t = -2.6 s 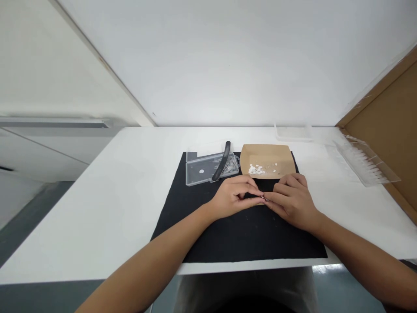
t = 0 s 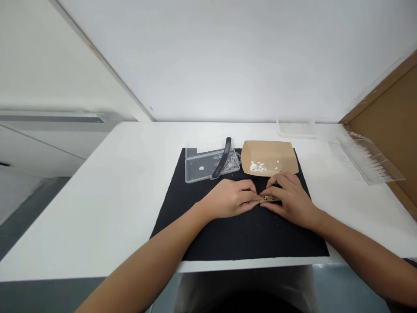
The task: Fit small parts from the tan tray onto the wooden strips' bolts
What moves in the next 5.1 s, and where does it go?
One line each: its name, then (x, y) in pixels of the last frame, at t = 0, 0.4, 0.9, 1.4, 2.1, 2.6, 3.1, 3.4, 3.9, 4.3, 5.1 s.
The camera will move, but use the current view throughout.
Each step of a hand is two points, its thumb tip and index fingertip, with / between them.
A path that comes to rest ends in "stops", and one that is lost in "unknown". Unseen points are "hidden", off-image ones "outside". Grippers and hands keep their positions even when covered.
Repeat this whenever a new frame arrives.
left hand: (257, 202)/(259, 199) (257, 201)/(258, 200) (260, 201)/(261, 201) (258, 201)/(261, 200) (257, 198)/(260, 199) (259, 200)/(260, 199) (256, 198)/(259, 199) (257, 198)/(260, 199) (258, 199)/(260, 200) (258, 200)/(259, 200) (262, 201)/(269, 193)
right hand: (262, 203)/(263, 195) (263, 202)/(263, 196) (263, 202)/(265, 197) (265, 202)/(265, 197) (265, 201)/(266, 196) (266, 202)/(266, 197) (266, 201)/(266, 197) (267, 201)/(265, 197) (266, 202)/(265, 197) (266, 199)/(266, 197) (272, 198)/(271, 202)

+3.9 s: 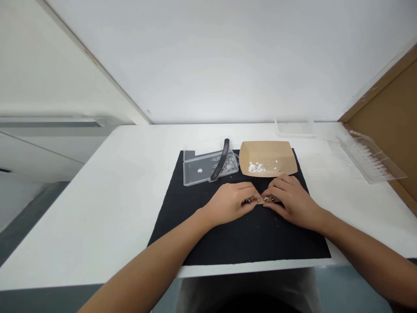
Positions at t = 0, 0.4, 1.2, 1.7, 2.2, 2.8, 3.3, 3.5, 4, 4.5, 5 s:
left hand: (257, 201)/(259, 202) (257, 202)/(259, 201) (261, 202)/(269, 195) (265, 212)/(271, 207) (267, 208)/(268, 204) (265, 210)/(270, 207) (269, 224)/(267, 223) (268, 221)/(265, 221) (265, 213)/(269, 212) (267, 219)/(265, 217) (267, 216)/(266, 218)
right hand: (265, 203)/(264, 198) (266, 201)/(266, 199) (271, 200)/(270, 203) (268, 210)/(270, 213) (270, 209)/(273, 213) (270, 214)/(273, 212) (269, 222)/(272, 223) (269, 221)/(271, 223) (270, 214)/(273, 212) (268, 216)/(269, 216) (269, 216)/(270, 218)

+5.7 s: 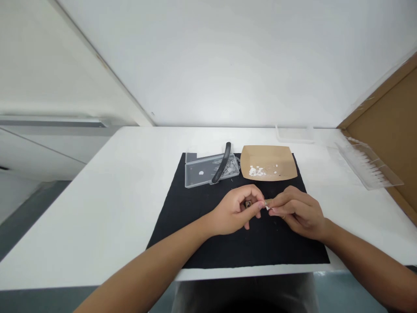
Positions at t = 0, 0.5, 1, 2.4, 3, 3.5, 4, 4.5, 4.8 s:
left hand: (267, 205)/(262, 206) (265, 198)/(260, 201) (264, 195)/(256, 199) (250, 177)/(253, 176) (252, 172)/(248, 173) (252, 178)/(256, 173) (264, 214)/(261, 205) (262, 209)/(259, 202) (262, 209)/(259, 202)
right hand: (275, 211)/(273, 215) (277, 209)/(275, 213) (275, 208)/(274, 212) (275, 200)/(265, 197) (272, 200)/(266, 201) (270, 198)/(269, 200) (264, 205)/(265, 205) (266, 204)/(263, 203) (266, 203)/(267, 203)

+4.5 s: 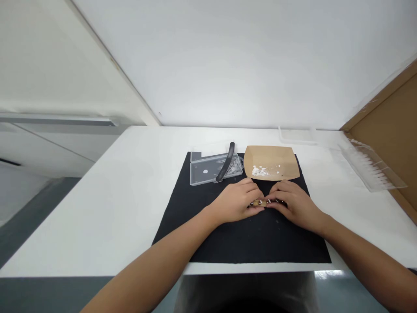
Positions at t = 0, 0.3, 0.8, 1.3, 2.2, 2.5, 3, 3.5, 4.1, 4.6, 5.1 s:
clear sheet of white adhesive dots: hidden hidden hidden hidden hidden (320, 175) (316, 177) (319, 161) (276, 191) (275, 194) (272, 188)
left hand: (265, 208)/(262, 202) (264, 208)/(261, 201) (262, 209)/(259, 202) (261, 211)/(259, 204) (260, 210)/(259, 205) (261, 210)/(259, 205) (262, 210)/(261, 205) (265, 208)/(263, 198) (275, 213)/(275, 195) (277, 212)/(276, 201) (271, 202)/(274, 196)
right hand: (268, 204)/(265, 202) (269, 202)/(269, 203) (272, 208)/(271, 198) (324, 171)/(319, 168) (314, 180)/(314, 171) (312, 187)/(308, 172) (313, 181)/(313, 177) (323, 165)/(326, 163) (281, 196)/(283, 198) (279, 198)/(279, 200) (279, 193)/(275, 195)

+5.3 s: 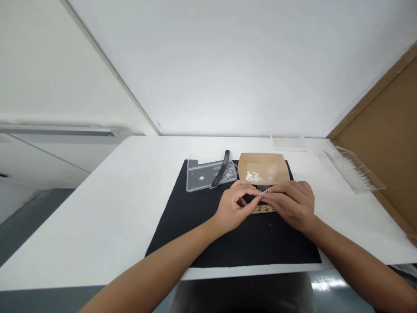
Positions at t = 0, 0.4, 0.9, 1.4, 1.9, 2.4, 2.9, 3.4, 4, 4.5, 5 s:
clear sheet of white adhesive dots: (262, 184) (258, 174) (261, 178) (258, 188) (261, 186) (264, 193) (262, 194) (268, 192) (268, 190) (269, 192) (293, 166)
left hand: (260, 198)/(262, 196) (248, 183)/(248, 180) (249, 187)/(246, 187) (260, 202)/(242, 203) (253, 194)/(250, 195) (254, 188)/(248, 190) (254, 191)/(254, 186) (256, 199)/(260, 190) (257, 198)/(259, 195) (256, 200)/(257, 199) (248, 197)/(250, 196)
right hand: (266, 195)/(268, 197) (265, 194)/(270, 189) (270, 193)/(270, 185) (277, 197)/(274, 195) (268, 205)/(266, 207) (276, 193)/(290, 177) (271, 191)/(277, 174) (277, 185)/(284, 175) (278, 184)/(285, 179) (278, 184)/(285, 180) (305, 163)/(318, 157)

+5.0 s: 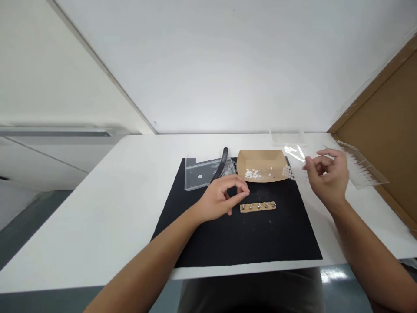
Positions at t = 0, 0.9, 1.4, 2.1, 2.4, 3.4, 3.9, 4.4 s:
clear sheet of white adhesive dots: (293, 163) (315, 170) (308, 168) hidden hidden hidden hidden hidden
left hand: (247, 195)/(249, 194) (241, 205)/(241, 208) (244, 204)/(241, 206) (245, 204)/(242, 206) (245, 206)/(241, 207) (243, 210)/(242, 210) stops
right hand: (305, 159)/(318, 152) (318, 165)/(322, 155) (273, 193)/(272, 187) (244, 215)/(244, 207) (242, 219)/(244, 208) (242, 212)/(244, 211) stops

